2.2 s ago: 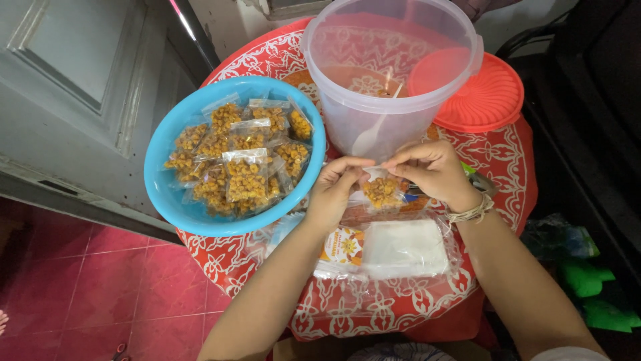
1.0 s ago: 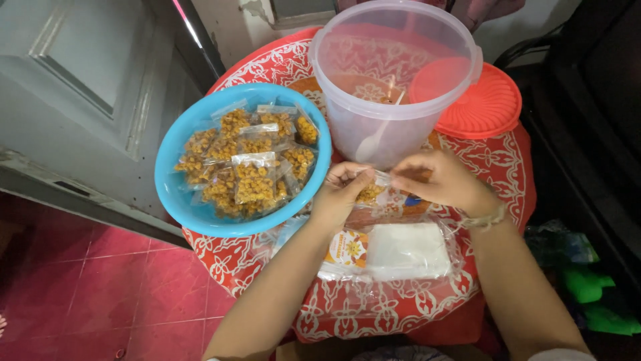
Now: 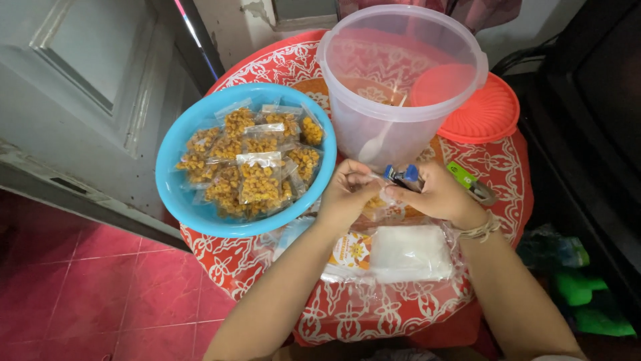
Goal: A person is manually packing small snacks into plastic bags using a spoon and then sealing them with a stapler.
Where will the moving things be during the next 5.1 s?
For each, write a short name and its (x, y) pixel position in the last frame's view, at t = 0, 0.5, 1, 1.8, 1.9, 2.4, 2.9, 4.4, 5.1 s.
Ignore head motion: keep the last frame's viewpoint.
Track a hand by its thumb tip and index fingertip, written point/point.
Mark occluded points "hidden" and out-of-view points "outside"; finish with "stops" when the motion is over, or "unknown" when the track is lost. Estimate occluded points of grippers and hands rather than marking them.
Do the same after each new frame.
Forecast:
small clear bag of yellow snacks: (376, 198) (358, 179) (369, 190) (368, 191) (363, 183) (364, 182) (367, 184) (377, 176) (383, 179)
blue and white stapler: (405, 178) (402, 171) (404, 183) (400, 187) (402, 185) (395, 198) (392, 199) (409, 201) (409, 201)
left hand: (382, 182)/(369, 171) (392, 175)/(382, 169) (393, 194)/(381, 175) (387, 195)/(383, 181) (383, 188)/(379, 179) (383, 185)/(378, 180) (389, 184)/(383, 178) (386, 185)/(375, 184) (383, 182)/(376, 189)
right hand: (391, 192)/(402, 193) (381, 180)/(391, 187) (413, 153)/(400, 173) (411, 152)/(405, 182) (410, 154)/(404, 181) (396, 164)/(394, 190) (397, 165)/(403, 195) (397, 172)/(401, 185) (392, 186)/(391, 178)

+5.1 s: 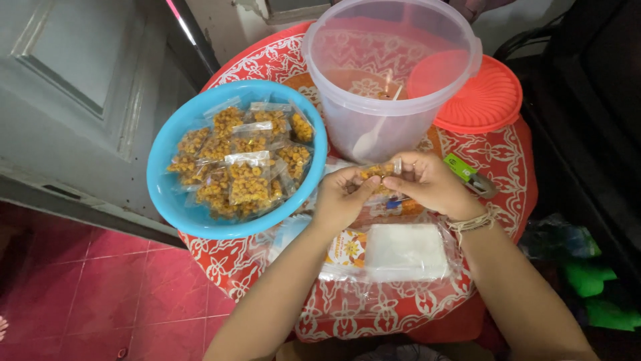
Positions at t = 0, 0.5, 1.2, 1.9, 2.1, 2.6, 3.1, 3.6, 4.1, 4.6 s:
small clear bag of yellow snacks: (379, 174) (309, 136) (249, 153) stops
small clear plastic bag: hidden hidden (372, 190) (372, 190) (372, 190) (366, 186) (395, 170) (378, 182) (382, 173) (379, 178)
left hand: (376, 178)/(368, 185) (357, 172)/(357, 176) (348, 176)/(357, 169) (385, 171)/(396, 172) (366, 202)/(368, 185) (363, 191)/(365, 196) (384, 161)/(390, 155) (378, 163)/(369, 153) (375, 156)/(374, 163) (369, 158)/(376, 162)
right hand: (384, 182)/(383, 174) (318, 151)/(335, 142) (405, 211)/(398, 203) (363, 286)/(343, 262) (366, 286)/(346, 266) (367, 287)/(348, 269) (426, 181)/(442, 141) (383, 163)/(395, 168) (387, 155)/(393, 153) (387, 171)/(386, 154)

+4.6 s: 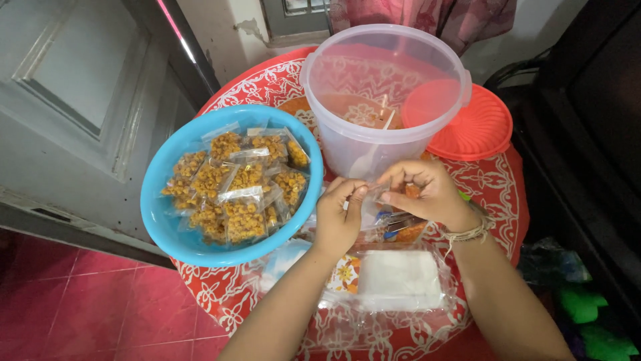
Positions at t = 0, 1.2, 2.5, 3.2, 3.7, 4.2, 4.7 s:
left hand: (363, 186)/(370, 190) (361, 187)/(367, 191) (362, 186)/(371, 189) (368, 189)/(371, 192) (378, 200)/(372, 193) (366, 195)/(356, 193) (365, 185)/(368, 188)
right hand: (381, 199)/(380, 183) (374, 212)/(374, 192) (372, 200)/(374, 185) (374, 201)/(372, 189) (381, 199)/(376, 185) (380, 200)/(375, 181) (389, 195)/(383, 188)

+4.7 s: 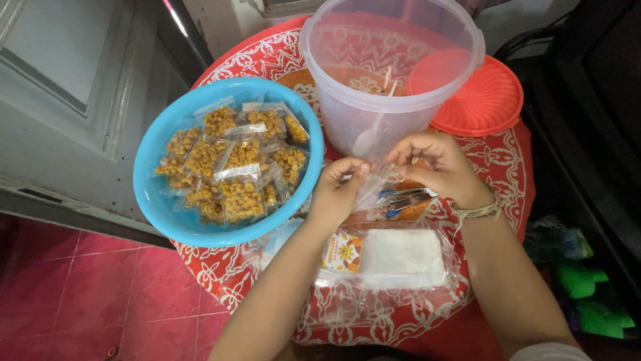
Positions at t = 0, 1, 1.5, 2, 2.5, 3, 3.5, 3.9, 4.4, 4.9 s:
small clear plastic bag: (376, 185) (377, 186) (373, 182) (378, 184) (382, 199) (385, 205) (394, 210) (394, 211) (398, 221) (396, 215)
white plastic spoon: (375, 126) (375, 126) (375, 126) (375, 126) (375, 126) (369, 132) (371, 130) (415, 48) (370, 131) (392, 119)
translucent plastic bucket: (388, 75) (388, 75) (388, 75) (388, 75) (388, 75) (391, 76) (411, 92) (428, 87) (413, 97) (388, 91)
left hand: (370, 160)/(373, 164) (372, 167)/(377, 165) (366, 159)/(370, 163) (369, 165)/(368, 165) (385, 185)/(382, 182) (389, 202)/(386, 195) (398, 208)/(395, 198) (396, 208)/(393, 197) (402, 220)/(399, 210) (395, 212)/(392, 200)
right hand: (396, 170)/(389, 163) (392, 177)/(390, 165) (381, 187)/(380, 180) (392, 185)/(391, 177) (396, 77)/(388, 72) (383, 119)/(371, 108) (367, 101)/(376, 104) (368, 77)/(376, 83) (368, 134)/(380, 128) (402, 109)/(401, 119)

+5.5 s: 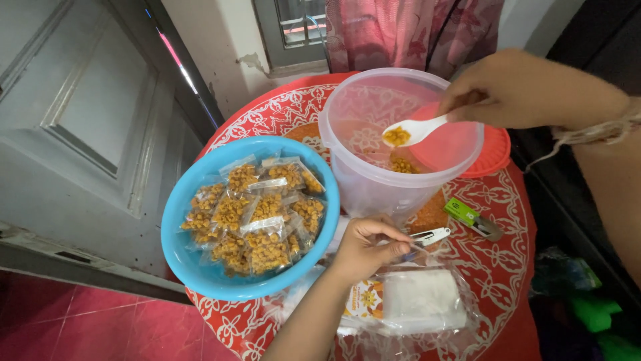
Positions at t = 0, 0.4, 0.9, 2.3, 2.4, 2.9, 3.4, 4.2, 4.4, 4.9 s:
small clear plastic bag: (412, 251) (411, 249) (412, 251) (409, 286) (408, 286) (401, 272) (394, 253) (394, 239) (394, 229) (388, 230)
white plastic spoon: (425, 126) (482, 188) (460, 226) (385, 183) (383, 177) (405, 146) (463, 193) (434, 210) (444, 205) (431, 207)
left hand: (411, 247)/(410, 240) (409, 243)/(408, 235) (410, 244)/(410, 233) (409, 290)/(409, 276) (406, 286)/(410, 273) (402, 270)/(407, 261) (396, 247)/(398, 239) (389, 234)/(402, 208) (397, 237)/(407, 207) (399, 246)/(411, 229)
right hand: (450, 118)/(443, 116) (513, 182)/(496, 176) (483, 225)/(475, 230) (395, 164)/(392, 168) (396, 156)/(390, 161) (440, 128)/(428, 130) (507, 171)/(486, 167) (491, 208)/(492, 213) (493, 200)/(497, 206) (474, 218)/(455, 207)

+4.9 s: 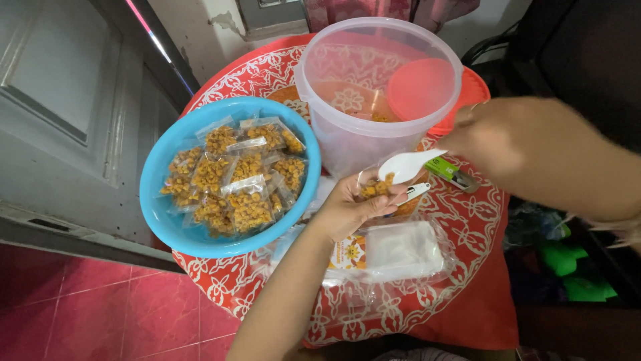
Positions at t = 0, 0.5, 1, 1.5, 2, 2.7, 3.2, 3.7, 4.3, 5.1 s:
small clear plastic bag: (376, 187) (362, 175) (365, 177) (373, 184) (376, 184) (383, 187) (384, 184) (384, 182) (383, 187) (379, 185)
white plastic spoon: (418, 159) (417, 59) (380, 131) (391, 116) (423, 64) (433, 145) (408, 151) (419, 144) (422, 154) (417, 91)
left hand: (387, 202)/(398, 185) (374, 181)/(379, 163) (373, 185)/(376, 165) (379, 200)/(379, 175) (385, 204)/(384, 183) (391, 209)/(390, 187) (395, 206)/(395, 181) (395, 206)/(393, 181) (393, 207)/(394, 183) (395, 206)/(386, 183)
right hand: (459, 166)/(441, 157) (467, 58)/(465, 64) (401, 114)/(393, 124) (418, 93)/(407, 99) (465, 53)/(446, 58) (475, 121)/(460, 128) (455, 134)/(416, 136) (463, 123)/(446, 126) (459, 131)/(430, 137) (460, 75)/(448, 73)

